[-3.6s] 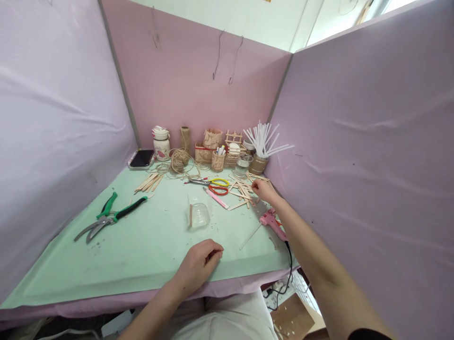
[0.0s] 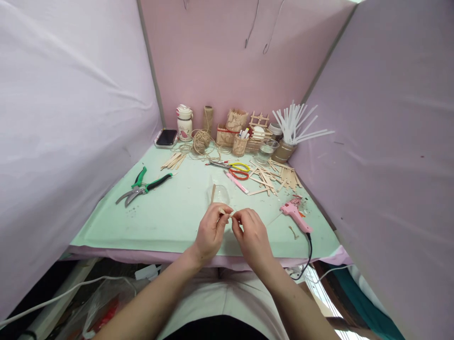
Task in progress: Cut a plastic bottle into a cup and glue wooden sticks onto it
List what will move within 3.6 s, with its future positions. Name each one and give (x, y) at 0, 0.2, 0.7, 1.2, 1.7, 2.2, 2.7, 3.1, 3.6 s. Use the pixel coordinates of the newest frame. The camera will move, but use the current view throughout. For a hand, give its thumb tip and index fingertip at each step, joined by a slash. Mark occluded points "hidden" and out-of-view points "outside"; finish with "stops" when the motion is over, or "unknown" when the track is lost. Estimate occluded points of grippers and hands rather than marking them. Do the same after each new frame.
wooden craft stick: (227, 214) (226, 216) (226, 214) (236, 226) (235, 227) (234, 220) (234, 222) (233, 218) (233, 214)
left hand: (226, 215)/(232, 215) (224, 215)/(231, 214) (225, 212)/(231, 213) (236, 223)/(240, 232) (237, 224)/(238, 234) (233, 220)/(236, 225) (231, 221)/(236, 229) (233, 222)/(237, 227) (232, 215)/(234, 223)
right hand: (235, 218)/(231, 223) (236, 217)/(235, 222) (234, 217)/(234, 224) (242, 213)/(238, 211) (242, 216)/(241, 224) (240, 216)/(238, 221) (240, 218)/(238, 225) (236, 217)/(235, 221) (240, 209)/(240, 217)

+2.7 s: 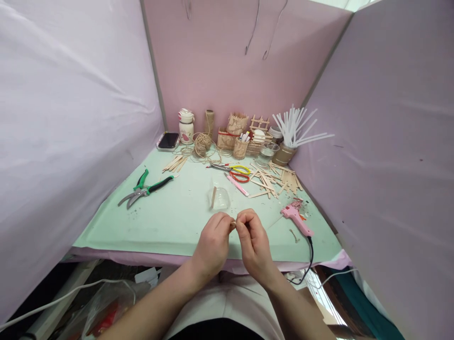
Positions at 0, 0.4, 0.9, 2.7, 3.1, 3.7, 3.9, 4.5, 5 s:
wooden craft stick: (234, 224) (234, 220) (234, 216) (204, 189) (193, 182) (191, 181) (192, 181) (190, 173) (190, 172)
clear plastic cup with a stick attached: (219, 197) (219, 197) (219, 197) (214, 178) stops
pink hot glue gun: (294, 215) (294, 215) (294, 215) (294, 215) (294, 215) (296, 196) (273, 165) (220, 183) (218, 188)
left hand: (232, 223)/(236, 231) (233, 224)/(237, 230) (233, 217)/(234, 225) (212, 180)/(210, 186) (197, 173)/(199, 177) (194, 171)/(195, 175) (192, 170)/(195, 174) (190, 163)/(192, 165) (191, 165)/(193, 168)
right hand: (241, 220)/(239, 227) (237, 219)/(235, 223) (240, 211)/(240, 219) (221, 183)/(221, 173) (291, 215)/(299, 210) (293, 201)/(292, 201) (273, 170)/(264, 173) (218, 189)/(215, 193) (217, 193)/(211, 194)

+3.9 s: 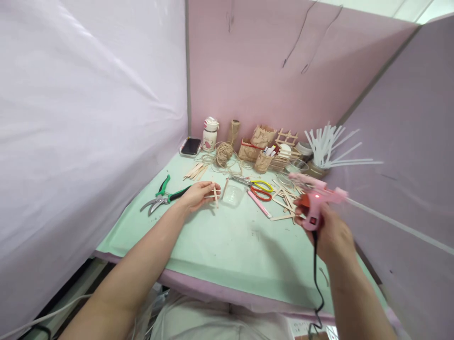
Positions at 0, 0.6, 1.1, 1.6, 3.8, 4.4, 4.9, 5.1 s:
wooden craft stick: (216, 195) (215, 187) (216, 186) (215, 188) (215, 178) (219, 185) (219, 190) (219, 192)
pink hot glue gun: (316, 195) (245, 201) (242, 205) (242, 206) (254, 207) (250, 199) (246, 203) (246, 205)
left hand: (217, 183)/(219, 187) (217, 177)/(218, 179) (218, 180)/(218, 182) (219, 181)/(219, 184) (214, 170)/(213, 175) (219, 177)/(219, 180) (223, 185)/(223, 186) (224, 186)/(222, 187)
right hand: (315, 201)/(300, 200) (245, 209)/(238, 211) (242, 214)/(234, 211) (241, 215)/(234, 213) (251, 210)/(239, 205) (250, 206)/(240, 211) (247, 210)/(239, 217) (245, 211)/(239, 218)

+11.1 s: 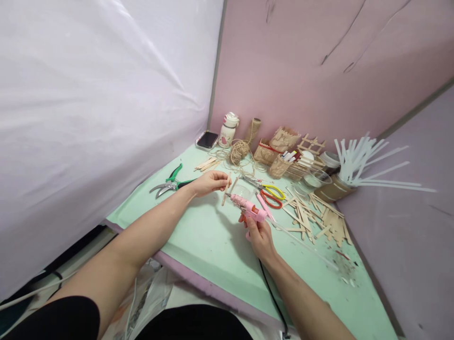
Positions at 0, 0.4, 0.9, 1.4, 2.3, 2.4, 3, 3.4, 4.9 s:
wooden craft stick: (226, 189) (225, 187) (245, 203) (248, 206) (249, 208) (249, 208) (254, 217) (253, 220) (244, 191)
pink hot glue gun: (250, 210) (248, 210) (267, 207) (267, 206) (265, 206) (265, 205) (270, 203) (270, 203) (275, 205)
left hand: (232, 183)/(230, 185) (231, 181)/(230, 183) (250, 197)/(248, 196) (250, 203)/(249, 204) (250, 204)/(251, 206) (250, 205)/(252, 207) (251, 221)/(261, 217) (249, 221)/(262, 218) (243, 184)/(243, 184)
right hand: (248, 216)/(241, 223) (246, 217)/(241, 222) (251, 210)/(252, 211) unknown

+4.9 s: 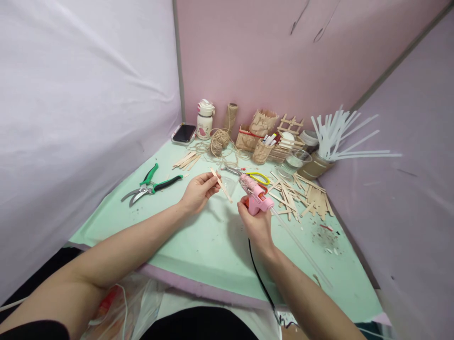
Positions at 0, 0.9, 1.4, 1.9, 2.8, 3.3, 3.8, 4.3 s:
wooden craft stick: (222, 185) (223, 191) (224, 193) (205, 169) stops
pink hot glue gun: (256, 195) (246, 199) (245, 200) (246, 200) (240, 202) stops
left hand: (219, 177)/(221, 177) (224, 180)/(223, 185) (226, 183)/(226, 187) (204, 163)/(205, 163) stops
right hand: (241, 202)/(242, 204) (231, 207)/(235, 206) (229, 210)/(233, 210) (234, 207)/(231, 199) (229, 208)/(227, 193) (230, 208)/(226, 196) (229, 209)/(225, 196) (229, 210)/(226, 201)

